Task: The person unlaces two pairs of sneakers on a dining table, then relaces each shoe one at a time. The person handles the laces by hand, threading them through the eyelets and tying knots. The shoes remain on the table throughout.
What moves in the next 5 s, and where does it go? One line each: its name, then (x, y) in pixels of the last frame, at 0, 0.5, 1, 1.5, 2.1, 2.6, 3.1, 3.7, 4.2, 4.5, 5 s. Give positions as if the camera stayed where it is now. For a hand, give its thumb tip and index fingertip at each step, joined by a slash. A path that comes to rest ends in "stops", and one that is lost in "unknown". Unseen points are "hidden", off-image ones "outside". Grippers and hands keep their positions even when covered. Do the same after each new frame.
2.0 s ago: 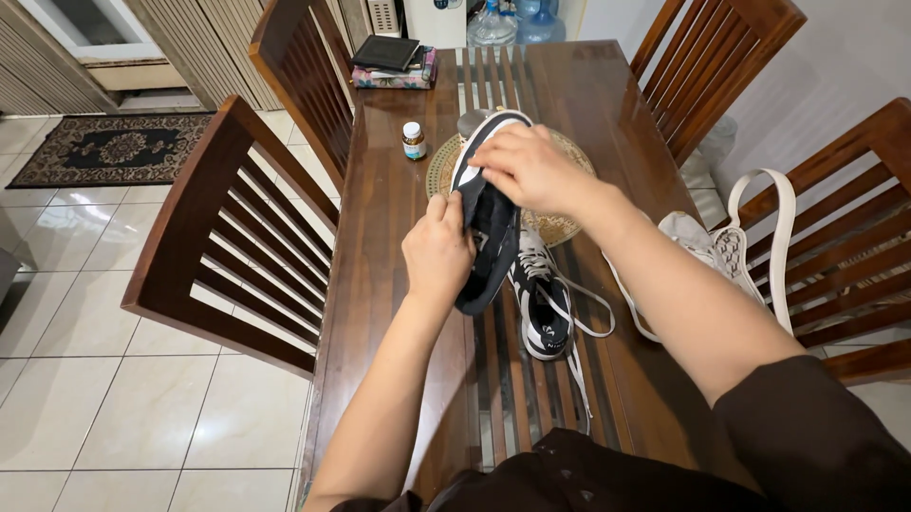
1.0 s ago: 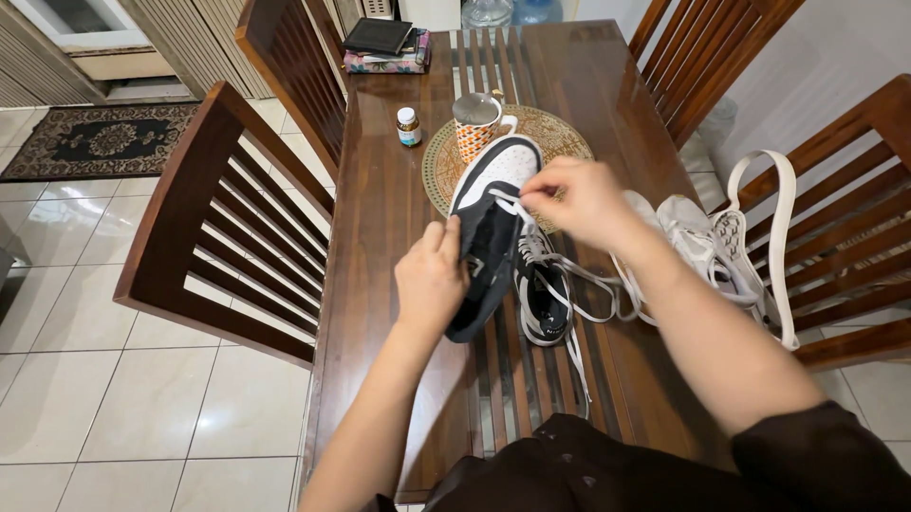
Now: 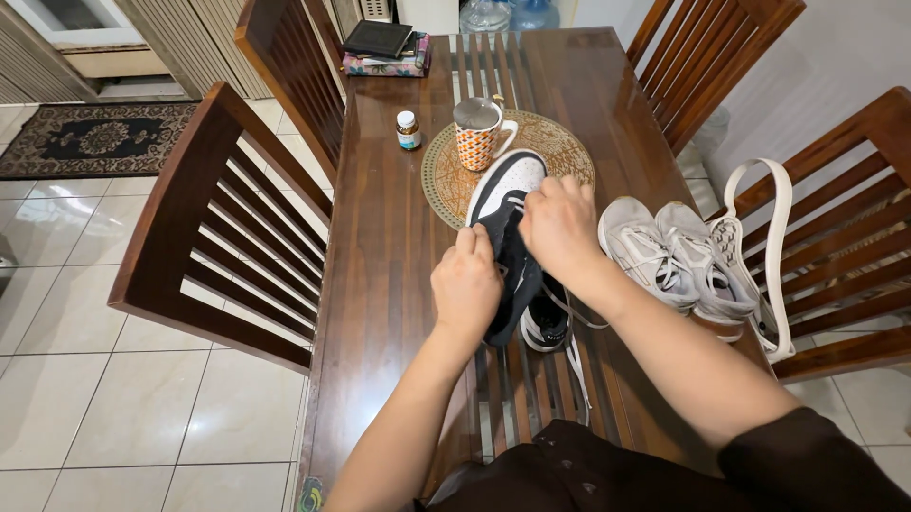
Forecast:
black and white sneaker: (505, 245) (472, 243) (509, 213) (526, 229) (526, 261) (488, 296) (507, 262) (474, 276) (477, 253) (468, 248) (402, 274)
white shoelace: (517, 208) (488, 298) (511, 277) (515, 353) (583, 194) (673, 213) (547, 245) (751, 79) (548, 322) (517, 338) (457, 342)
left hand: (484, 255)/(478, 227) (462, 241)/(456, 247) (495, 249)/(477, 212) (501, 261)/(493, 227) (487, 279)/(492, 245) (449, 312)/(458, 277) (467, 286)/(476, 245) (441, 286)/(441, 257) (456, 268)/(445, 242) (451, 265)/(438, 233) (395, 271)/(395, 265)
right hand: (525, 214)/(530, 210) (448, 417)/(458, 405) (525, 235)/(531, 232) (523, 310)/(525, 303) (635, 122)/(632, 121) (712, 102)/(738, 67) (555, 245)/(550, 227) (746, 85)/(748, 84) (526, 265)/(522, 257) (487, 294)/(498, 234) (424, 286)/(430, 258)

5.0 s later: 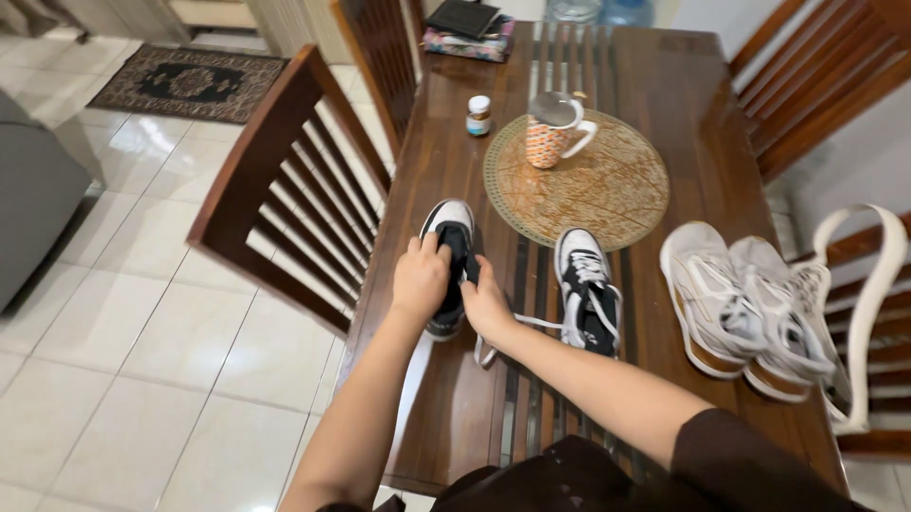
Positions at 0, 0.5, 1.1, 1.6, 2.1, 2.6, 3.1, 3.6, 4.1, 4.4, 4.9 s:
black and white sneaker: (451, 267) (430, 242) (411, 256) stops
white shoelace: (491, 346) (471, 336) (459, 247) (448, 241) (462, 228) (453, 269) stops
black and white sneaker: (588, 292) (588, 292) (588, 292) (588, 292) (588, 292) (588, 292) (588, 292) (586, 301) (603, 260) (594, 246) (580, 239)
white shoelace: (587, 269) (587, 269) (587, 269) (587, 269) (587, 269) (587, 269) (587, 269) (587, 269) (603, 240) (592, 232) (583, 217)
left hand: (446, 264)/(447, 258) (411, 247)/(416, 241) (450, 229)/(453, 218) (420, 218)/(436, 215) (458, 243)/(452, 230) (397, 275)/(397, 268) (442, 277)/(439, 266) (584, 314)/(565, 280) (570, 284)/(562, 249) (560, 278)/(546, 236) (552, 264)/(534, 221)
right hand: (469, 283)/(480, 257) (444, 272)/(454, 244) (454, 194)/(439, 179) (469, 237)/(464, 243) (465, 239)/(457, 243) (473, 292)/(483, 259) (517, 264)/(523, 241) (596, 315)/(606, 295) (600, 278)/(602, 260) (630, 231)/(629, 222) (658, 190)/(654, 179)

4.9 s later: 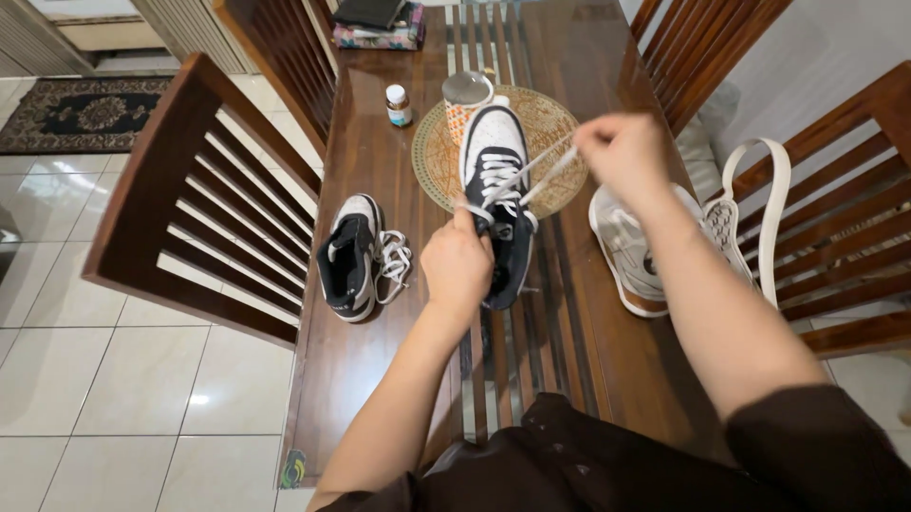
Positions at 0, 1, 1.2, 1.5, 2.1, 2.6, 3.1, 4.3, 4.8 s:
black and white sneaker: (497, 203) (453, 223) (449, 223) (462, 231) (457, 223) (517, 235) (491, 246) (516, 279) (513, 280)
white shoelace: (507, 182) (485, 182) (485, 184) (488, 193) (481, 200) (535, 190) (528, 202) (519, 298) (551, 280)
left hand: (483, 234)/(458, 194) (463, 238)/(439, 196) (469, 237)/(440, 198) (478, 245)/(448, 210) (454, 225)/(438, 201) (490, 237)/(485, 207) (495, 236)/(492, 214) (507, 279)/(504, 266) (512, 293)/(510, 280)
right hand: (570, 143)/(565, 133) (551, 193)/(544, 186) (500, 222)/(506, 208) (491, 228)/(496, 225) (530, 245)/(507, 189) (582, 91)/(563, 86) (544, 245)/(540, 240) (513, 252)/(517, 252) (596, 194)/(592, 213)

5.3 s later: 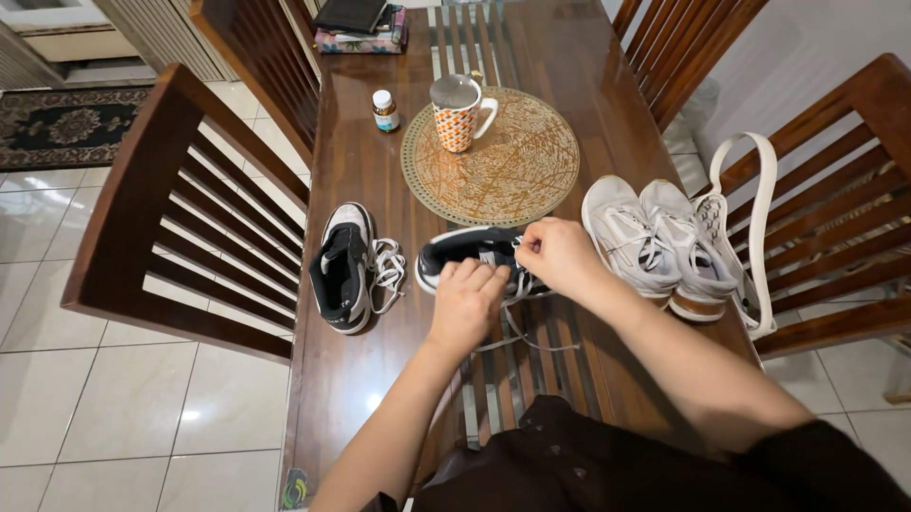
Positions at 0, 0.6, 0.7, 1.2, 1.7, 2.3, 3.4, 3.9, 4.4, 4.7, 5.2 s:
black and white sneaker: (498, 262) (506, 265) (503, 253) (498, 253) (495, 244) (474, 250) (488, 253) (479, 241) (513, 253) (514, 254) (508, 250)
white shoelace: (520, 282) (518, 270) (520, 237) (514, 234) (513, 228) (518, 247) (490, 230) (492, 234) (515, 217) (518, 235) (514, 231)
left hand: (503, 287)/(508, 267) (465, 265)/(466, 266) (464, 267)/(465, 268) (467, 271)/(462, 270) (467, 266)/(457, 265) (447, 272)/(435, 272) (461, 266)/(458, 260) (452, 256)/(448, 247) (477, 255)/(478, 248) (482, 260)/(484, 256) (477, 259)/(479, 247)
right hand: (522, 251)/(528, 249) (526, 245)/(525, 249) (539, 228)/(539, 230) (543, 203)/(541, 197) (538, 191)/(529, 182) (626, 121)/(622, 118) (482, 251)/(483, 253) (526, 182)/(489, 185) (519, 169)/(502, 151) (532, 239)/(535, 235) (533, 181)/(530, 193)

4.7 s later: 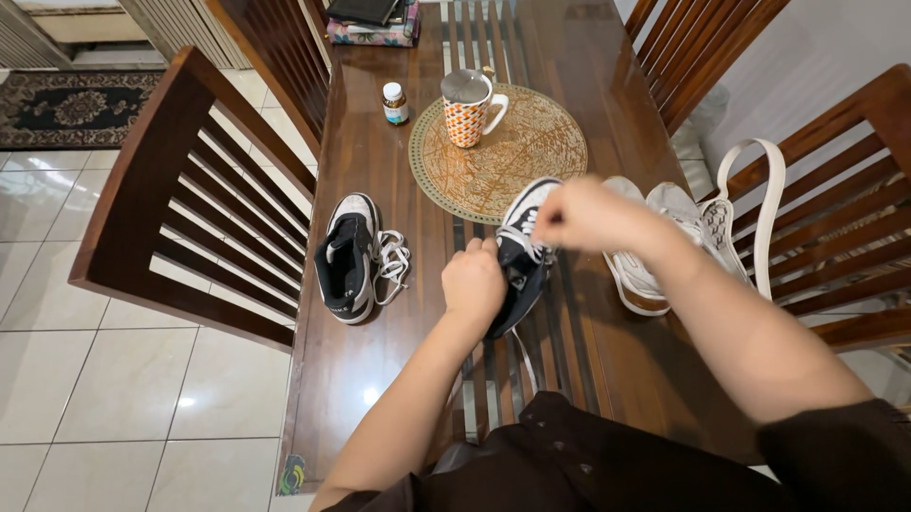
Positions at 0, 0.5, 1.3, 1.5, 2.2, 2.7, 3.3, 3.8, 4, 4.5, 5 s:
black and white sneaker: (521, 256) (515, 251) (499, 242) (503, 238) (507, 245) (507, 249) (495, 244) (499, 232) (495, 230) (463, 233) (478, 207)
white shoelace: (527, 236) (524, 232) (506, 231) (503, 223) (526, 224) (520, 342) (521, 262) (510, 208) (506, 201) (476, 225) (486, 191)
left hand: (488, 261)/(490, 256) (484, 259)/(486, 247) (473, 260)/(468, 239) (471, 259)/(467, 234) (473, 260)/(473, 239) (475, 263)/(475, 243) (461, 261)/(460, 234) (472, 257)/(464, 228) (472, 247)/(465, 228) (441, 244)/(436, 235) (448, 234)/(441, 208)
right hand: (540, 241)/(543, 237) (546, 183)/(541, 195) (562, 184)/(558, 172) (518, 231)/(507, 219) (579, 148)/(580, 145) (511, 221)/(506, 218) (499, 227)/(490, 220) (515, 233)/(518, 222) (501, 232)/(505, 228) (493, 262)/(462, 233) (514, 215)/(509, 209)

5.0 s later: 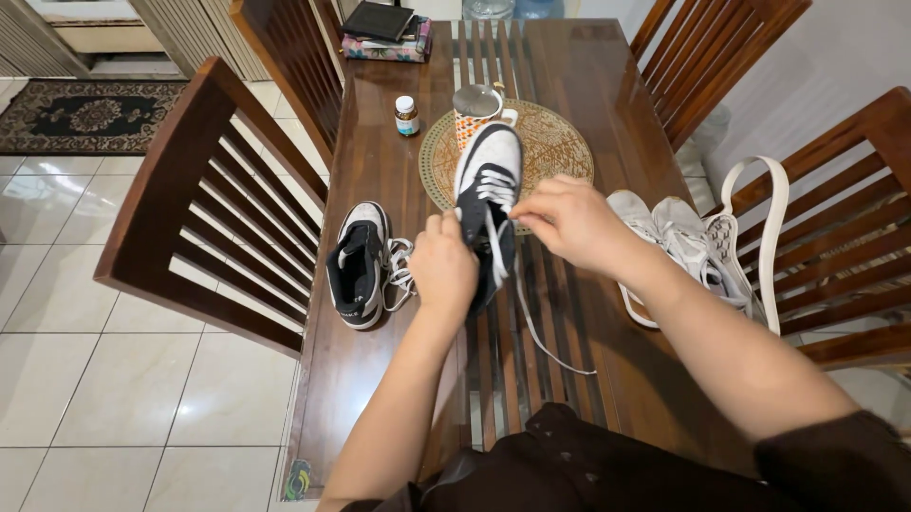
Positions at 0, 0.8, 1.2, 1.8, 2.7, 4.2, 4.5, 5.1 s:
black and white sneaker: (485, 213) (509, 217) (517, 226) (508, 231) (506, 170) (514, 190) (507, 203) (515, 187)
white shoelace: (495, 196) (512, 214) (530, 211) (511, 208) (522, 148) (537, 171) (508, 213) (537, 169)
left hand: (456, 239)/(450, 214) (479, 252)/(472, 217) (496, 249)/(479, 225) (478, 257)/(474, 224) (471, 183)/(473, 163) (472, 198)/(479, 176) (479, 201)/(482, 179) (477, 201)/(481, 171)
right hand: (522, 220)/(517, 214) (517, 216)/(514, 205) (503, 277)/(494, 272) (518, 222)/(509, 211) (550, 123)/(540, 121) (602, 125)/(603, 111) (526, 172)/(521, 156) (618, 122)/(618, 106)

